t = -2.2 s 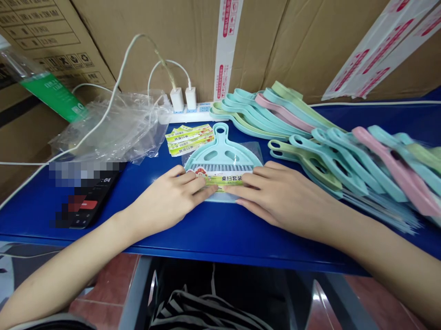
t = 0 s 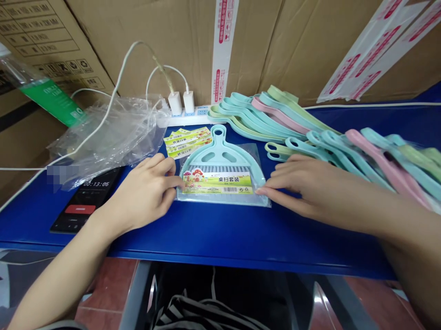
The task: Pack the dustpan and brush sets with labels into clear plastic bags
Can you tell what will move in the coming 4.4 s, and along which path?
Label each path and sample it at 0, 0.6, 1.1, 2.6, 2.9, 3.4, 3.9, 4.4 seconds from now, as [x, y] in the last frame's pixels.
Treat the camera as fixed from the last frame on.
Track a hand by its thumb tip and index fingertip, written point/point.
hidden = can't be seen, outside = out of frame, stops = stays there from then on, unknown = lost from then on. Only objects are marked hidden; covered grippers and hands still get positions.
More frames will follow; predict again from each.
bagged light blue dustpan and brush set: [220, 169] [220, 167] [220, 168] [220, 170] [220, 170] [226, 174] [227, 181] [228, 179]
left hand: [175, 183]/[185, 189] [207, 200]/[213, 189] [210, 200]/[213, 190] [180, 184]/[179, 194] [180, 172]/[179, 173] [189, 171]/[187, 157] [192, 162]/[193, 159] [197, 174]/[198, 166]

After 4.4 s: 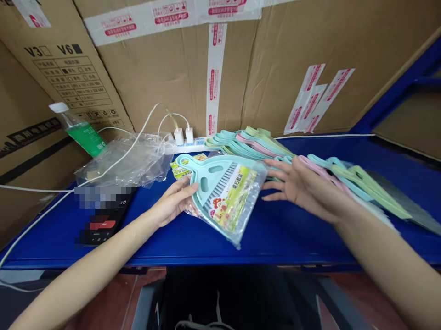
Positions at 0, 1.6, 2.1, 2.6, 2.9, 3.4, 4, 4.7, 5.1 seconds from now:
bagged light blue dustpan and brush set: [224, 190] hidden [321, 145] stops
green dustpan: [264, 138] [264, 138] [264, 138] [264, 138] [267, 142] [269, 141] [251, 155] [237, 207] [234, 212]
green brush with gray bristles: [372, 190] [372, 190] [357, 174] [342, 160] [350, 170] [360, 162] [360, 157] [264, 165] [238, 188]
left hand: [204, 186]/[203, 182] [203, 187]/[213, 185] [210, 192]/[218, 190] [250, 176]/[250, 176] [276, 144]/[277, 145] [270, 143]/[273, 143] [252, 172]/[238, 178] [229, 236]/[226, 228] [209, 199]/[201, 195]

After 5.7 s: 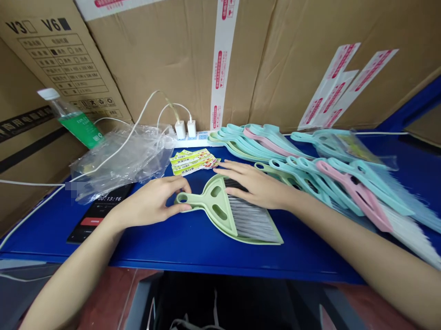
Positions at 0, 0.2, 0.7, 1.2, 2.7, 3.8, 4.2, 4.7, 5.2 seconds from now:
green dustpan: [234, 213] [235, 213] [236, 215] [237, 215] [243, 210] [247, 214] [246, 214] [244, 215] [242, 215]
left hand: [191, 205]/[187, 203] [193, 209]/[189, 204] [198, 198]/[197, 195] [203, 191]/[203, 195] [210, 192]/[201, 197] [210, 196]/[196, 200] [210, 196]/[196, 198] [208, 197]/[196, 197] [206, 199]/[201, 193]
right hand: [223, 189]/[211, 173] [223, 187]/[210, 176] [228, 186]/[214, 170] [255, 213]/[239, 175] [240, 237]/[216, 207] [239, 236]/[217, 208] unknown

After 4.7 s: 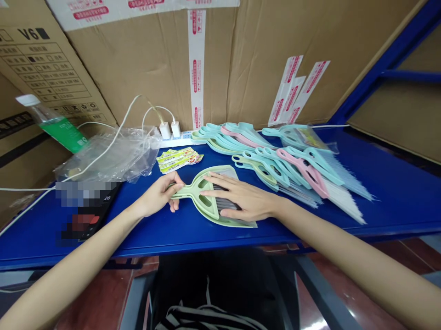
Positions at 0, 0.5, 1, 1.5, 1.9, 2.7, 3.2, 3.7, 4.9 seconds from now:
green dustpan: [218, 196] [218, 196] [209, 199] [197, 201] [198, 201] [206, 201] [206, 200] [207, 199] [213, 192]
green brush with gray bristles: [216, 197] [216, 197] [207, 198] [197, 200] [197, 200] [205, 201] [205, 200] [206, 199] [211, 191]
yellow-green paper label: hidden hidden hidden [177, 158] [179, 158] [218, 185] [224, 200] [225, 199] [229, 189]
left hand: [190, 186]/[180, 187] [189, 188]/[185, 184] [175, 187]/[181, 191] [167, 192]/[158, 199] [166, 191]/[158, 198] [173, 189]/[175, 197] [173, 189]/[177, 196] [174, 188]/[177, 197] [188, 181]/[183, 192]
right hand: [217, 215]/[199, 195] [218, 215]/[199, 193] [220, 183]/[207, 178] [194, 159]/[190, 164] [193, 154]/[193, 161] [238, 204]/[220, 198] [224, 208]/[211, 178] [224, 211]/[210, 182] [227, 183]/[224, 157]

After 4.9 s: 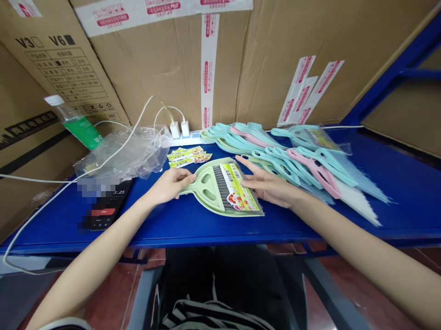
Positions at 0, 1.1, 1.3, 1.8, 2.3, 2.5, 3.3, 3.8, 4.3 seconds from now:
green dustpan: [223, 189] [231, 189] [235, 193] [237, 182] [239, 182] [239, 182] [233, 184] stops
green brush with gray bristles: [220, 188] [228, 188] [232, 192] [235, 180] [236, 182] [236, 182] [232, 183] stops
yellow-green paper label: [238, 187] [248, 187] [252, 190] [254, 181] [255, 181] [256, 181] [250, 184] stops
clear plastic bag: [131, 154] [158, 158] [173, 171] [179, 182] [179, 184] [178, 183] [181, 181] [188, 182] [197, 188]
left hand: [200, 177]/[194, 188] [154, 173]/[165, 172] [155, 186]/[171, 190] [180, 191]/[175, 197] [191, 191]/[184, 191] [182, 192]/[180, 197] [185, 189]/[183, 194] [199, 189]/[195, 197] [165, 177]/[170, 183]
right hand: [237, 180]/[234, 156] [247, 182]/[241, 156] [250, 185]/[242, 158] [250, 178]/[253, 152] [252, 176]/[248, 153] [253, 176]/[245, 153] [247, 179]/[238, 162] stops

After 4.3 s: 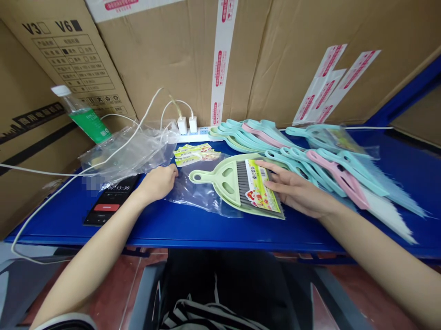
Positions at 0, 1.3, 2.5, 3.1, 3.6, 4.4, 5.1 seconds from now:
green dustpan: [242, 185] [223, 187] [207, 188] [208, 186] [213, 184] [221, 175] [224, 175]
green brush with gray bristles: [239, 183] [223, 185] [206, 186] [207, 180] [212, 180] [221, 173] [223, 173]
yellow-green paper label: [260, 185] [241, 187] [221, 189] [223, 188] [225, 194] [222, 186] [226, 186]
clear plastic bag: [205, 188] [216, 189] [220, 192] [223, 190] [224, 196] [225, 191] [227, 191]
left hand: [171, 175]/[175, 180] [175, 175]/[173, 182] [158, 173]/[157, 182] [210, 222]/[222, 207] [201, 205]/[216, 219] [199, 186]/[200, 186] [204, 195]/[207, 199]
right hand: [259, 180]/[247, 161] [255, 180]/[247, 165] [258, 180]/[248, 167] [246, 164]/[234, 160] [254, 176]/[234, 167] [252, 192]/[260, 198] [259, 194]/[257, 202]

